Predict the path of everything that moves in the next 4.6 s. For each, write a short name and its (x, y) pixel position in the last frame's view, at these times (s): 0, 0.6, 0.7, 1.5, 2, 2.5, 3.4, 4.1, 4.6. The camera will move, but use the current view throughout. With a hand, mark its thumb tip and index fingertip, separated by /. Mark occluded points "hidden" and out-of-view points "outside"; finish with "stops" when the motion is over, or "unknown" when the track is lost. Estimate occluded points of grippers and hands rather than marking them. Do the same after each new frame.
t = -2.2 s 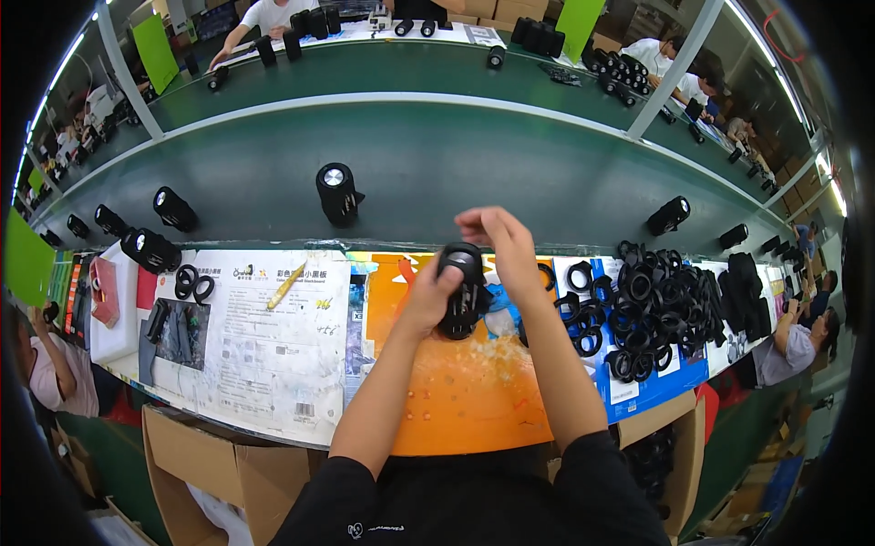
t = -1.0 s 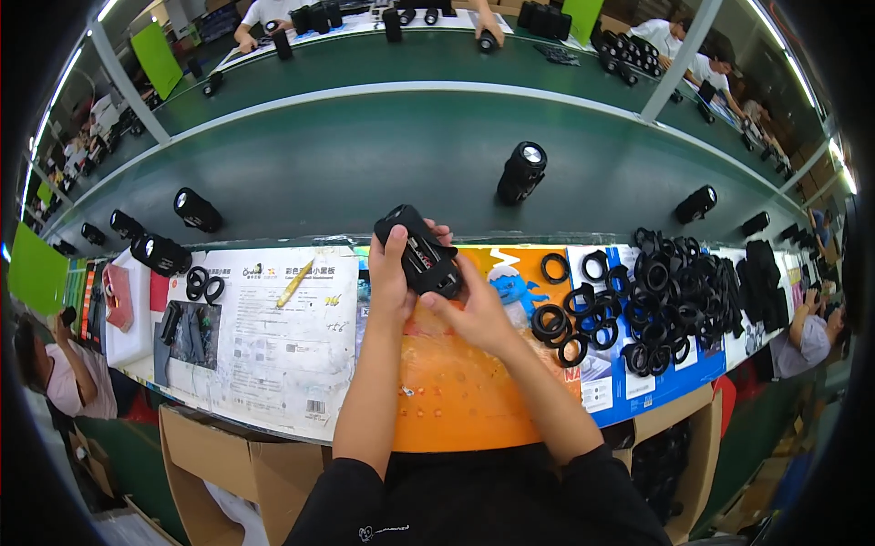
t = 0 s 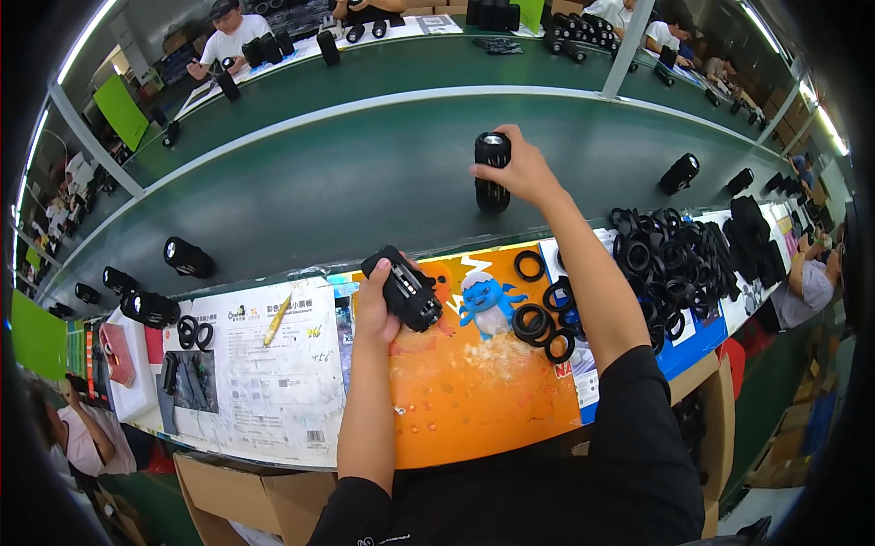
black cylindrical speaker: (492, 173) (464, 183) (465, 184) (450, 263) (448, 264) (291, 304) (295, 309) stops
left hand: (382, 257)/(400, 254) (389, 257)/(402, 255) (390, 257)/(404, 254) (393, 258)/(400, 255) (396, 259)/(401, 255) (408, 263)/(424, 258) (383, 268)/(383, 247) (387, 272)/(390, 249) (378, 299)/(404, 260)
right hand: (473, 167)/(497, 126) (439, 162)/(482, 139) (440, 164)/(482, 140) (491, 261)/(455, 258) (490, 262)/(455, 259) (298, 317)/(271, 277) (412, 331)/(431, 282) (414, 335)/(428, 288) (415, 340)/(431, 293)

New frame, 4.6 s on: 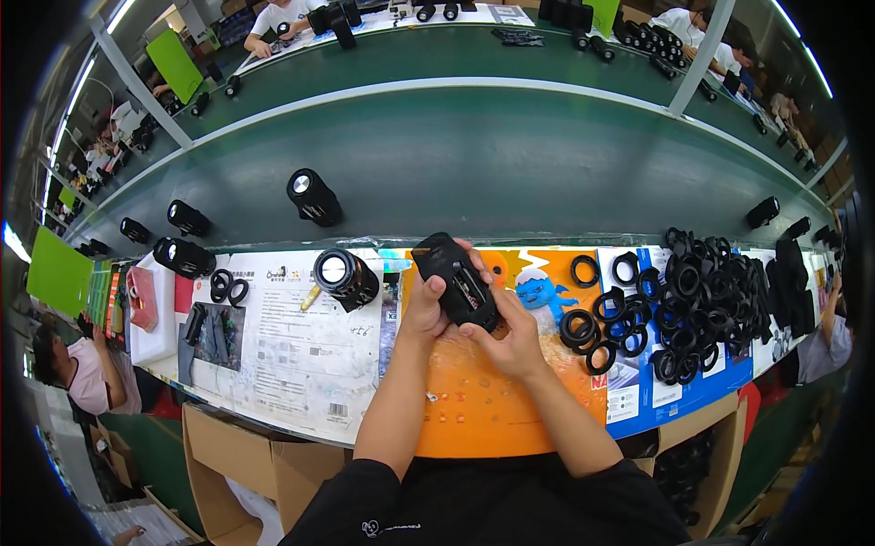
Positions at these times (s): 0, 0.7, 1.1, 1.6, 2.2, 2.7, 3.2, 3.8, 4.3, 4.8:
black cylindrical speaker: (457, 283) (464, 286) (464, 287) (468, 280) (464, 280) (475, 287) (468, 284) (485, 288) stops
black plastic ring: (585, 270) (585, 270) (585, 270) (585, 270) (585, 270) (563, 268) (534, 261) (492, 248) (498, 253) (498, 258)
left hand: (436, 281)/(466, 245) (453, 292)/(475, 253) (459, 294)/(480, 256) (461, 270)/(472, 238) (454, 263)/(466, 240) (480, 277)/(487, 250) (468, 264)/(473, 243) (503, 279)/(496, 245) (513, 287)/(501, 243) (514, 287)/(504, 246)
right hand: (462, 329)/(485, 283) (468, 334)/(476, 294) (471, 332)/(476, 295) (465, 320)/(487, 279) (479, 316)/(492, 286) (562, 266)/(562, 251) (526, 268)/(520, 243) (516, 240)/(512, 238) (520, 265)/(518, 255) (527, 272)/(489, 254)

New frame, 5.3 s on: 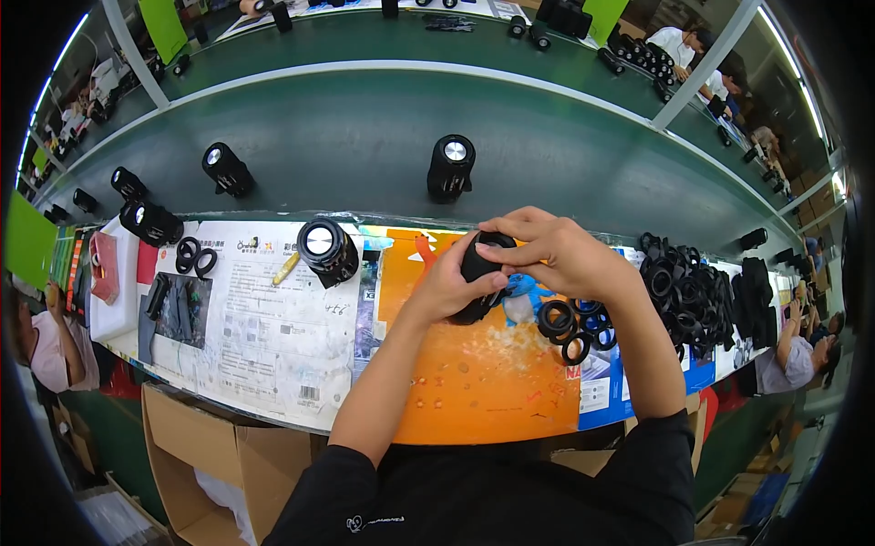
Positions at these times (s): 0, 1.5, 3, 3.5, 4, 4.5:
black cylindrical speaker: (480, 277) (588, 178) (649, 197) stops
black cylindrical speaker: (451, 168) (502, 167) (478, 253) (489, 256) (491, 267) (485, 263)
black plastic ring: (556, 318) (556, 318) (556, 318) (549, 297) (542, 277) (533, 265)
left hand: (508, 277)/(497, 237) (513, 180)/(487, 151) (475, 265)/(475, 231) (466, 257)/(467, 229) (488, 267)/(487, 230) (491, 258)/(479, 228)
right hand: (516, 265)/(479, 251) (559, 173)/(564, 149) (457, 312)/(483, 258) (510, 296)/(515, 272) (553, 267)/(558, 257) (528, 279)/(534, 262)

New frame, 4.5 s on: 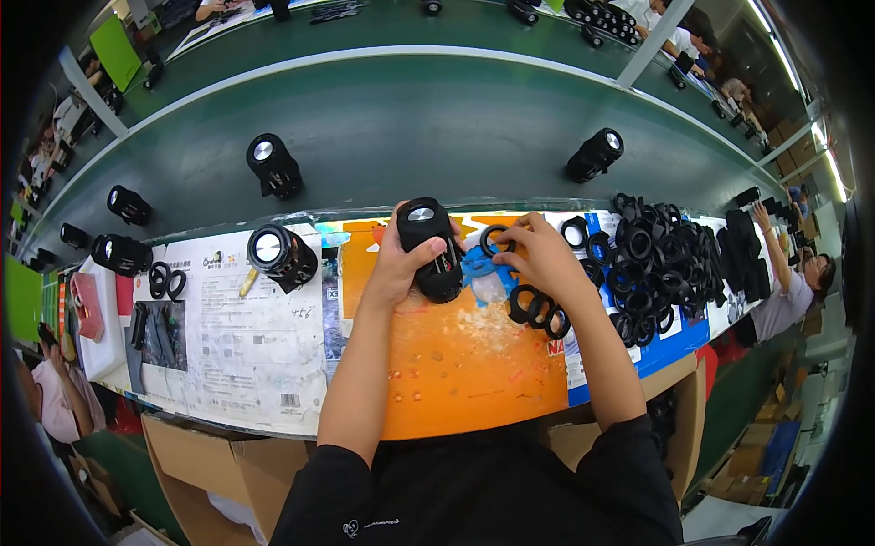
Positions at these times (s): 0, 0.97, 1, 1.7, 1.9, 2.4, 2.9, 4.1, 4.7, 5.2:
black cylindrical speaker: (431, 250) (450, 255) (449, 255) (438, 260) (440, 259) (454, 269) (449, 259) (557, 140) stops
black cylindrical speaker: (273, 165) (273, 165) (273, 165) (273, 165) (273, 165) (273, 165) (273, 165) (414, 240) (413, 247) (428, 249)
black plastic ring: (498, 242) (461, 220) (460, 220) (459, 228) (464, 230) (473, 248) (471, 242) hidden hidden hidden
left hand: (447, 242)/(433, 211) (477, 265)/(466, 216) (478, 265)/(467, 216) (480, 263)/(468, 206) (481, 264)/(471, 208) (489, 276)/(476, 229) (486, 269)/(474, 230) (416, 233)/(423, 207) (407, 254)/(423, 215) (421, 253)/(431, 218)
right hand: (495, 257)/(500, 239) (489, 228)/(476, 220) (489, 233)/(478, 224) (487, 258)/(443, 231) (493, 257)/(453, 233) (454, 226)/(434, 216) (455, 173)/(440, 180) (421, 293)/(435, 242) (415, 306)/(431, 257) (422, 303)/(434, 260)

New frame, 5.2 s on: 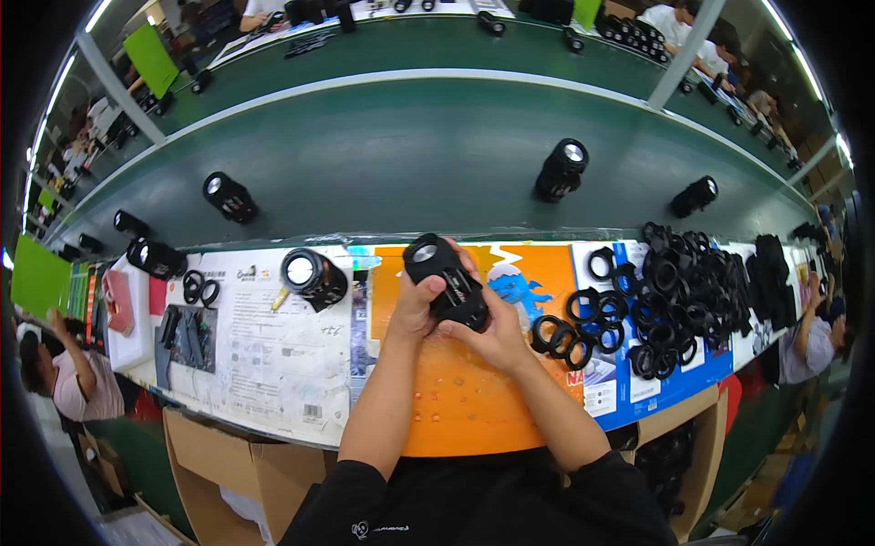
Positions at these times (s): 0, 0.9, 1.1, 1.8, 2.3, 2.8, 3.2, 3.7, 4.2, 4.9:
black cylindrical speaker: (446, 283) (447, 287) (446, 289) (460, 301) (460, 302) (475, 311) (482, 246) (511, 165) (577, 178) (577, 178)
black cylindrical speaker: (230, 198) (230, 198) (230, 198) (230, 198) (230, 198) (230, 198) (230, 198) (293, 184) (434, 280) (429, 288)
black plastic ring: hidden (521, 268) (515, 269) (479, 264) (480, 268) hidden hidden hidden hidden hidden
left hand: (442, 282)/(454, 247) (441, 261)/(454, 237) (452, 265)/(461, 241) (495, 301)/(487, 252) (498, 296)/(491, 252) (519, 310)/(507, 269) (496, 273)/(442, 176) (286, 202)/(299, 160) (427, 279)/(419, 221) (401, 280)/(433, 245)
right hand: (443, 328)/(458, 286) (526, 286)/(527, 268) (518, 282)/(523, 273) (500, 280)/(501, 268) (508, 287)/(468, 268) (452, 230)/(450, 243) (516, 236)/(483, 228) (502, 170)/(500, 132) (457, 333)/(478, 261) (438, 337)/(459, 282)

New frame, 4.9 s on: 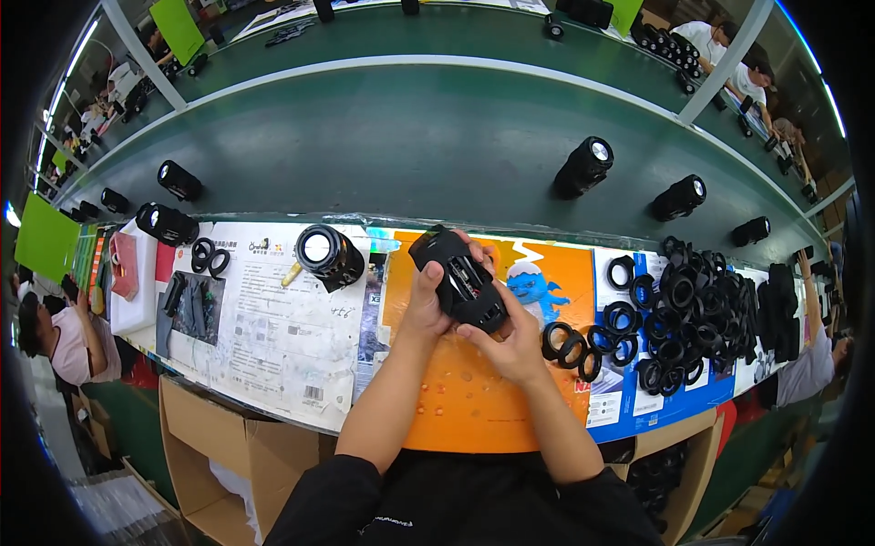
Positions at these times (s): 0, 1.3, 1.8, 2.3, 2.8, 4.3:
black cylindrical speaker: (459, 280) (474, 285) (474, 286) (478, 291) (482, 299) (490, 312)
black plastic ring: (621, 272) (624, 272) (572, 273) (526, 247) (496, 269) hidden
left hand: (431, 268)/(465, 236) (479, 272)/(475, 241) (491, 273)/(486, 234) (500, 289)/(494, 246) (512, 303)/(507, 248) (522, 307)/(514, 270)
right hand: (459, 330)/(485, 276) (622, 270)/(639, 252) (575, 285)/(575, 264) (548, 244)/(538, 241) (528, 278)/(516, 269) (465, 254)/(464, 261)

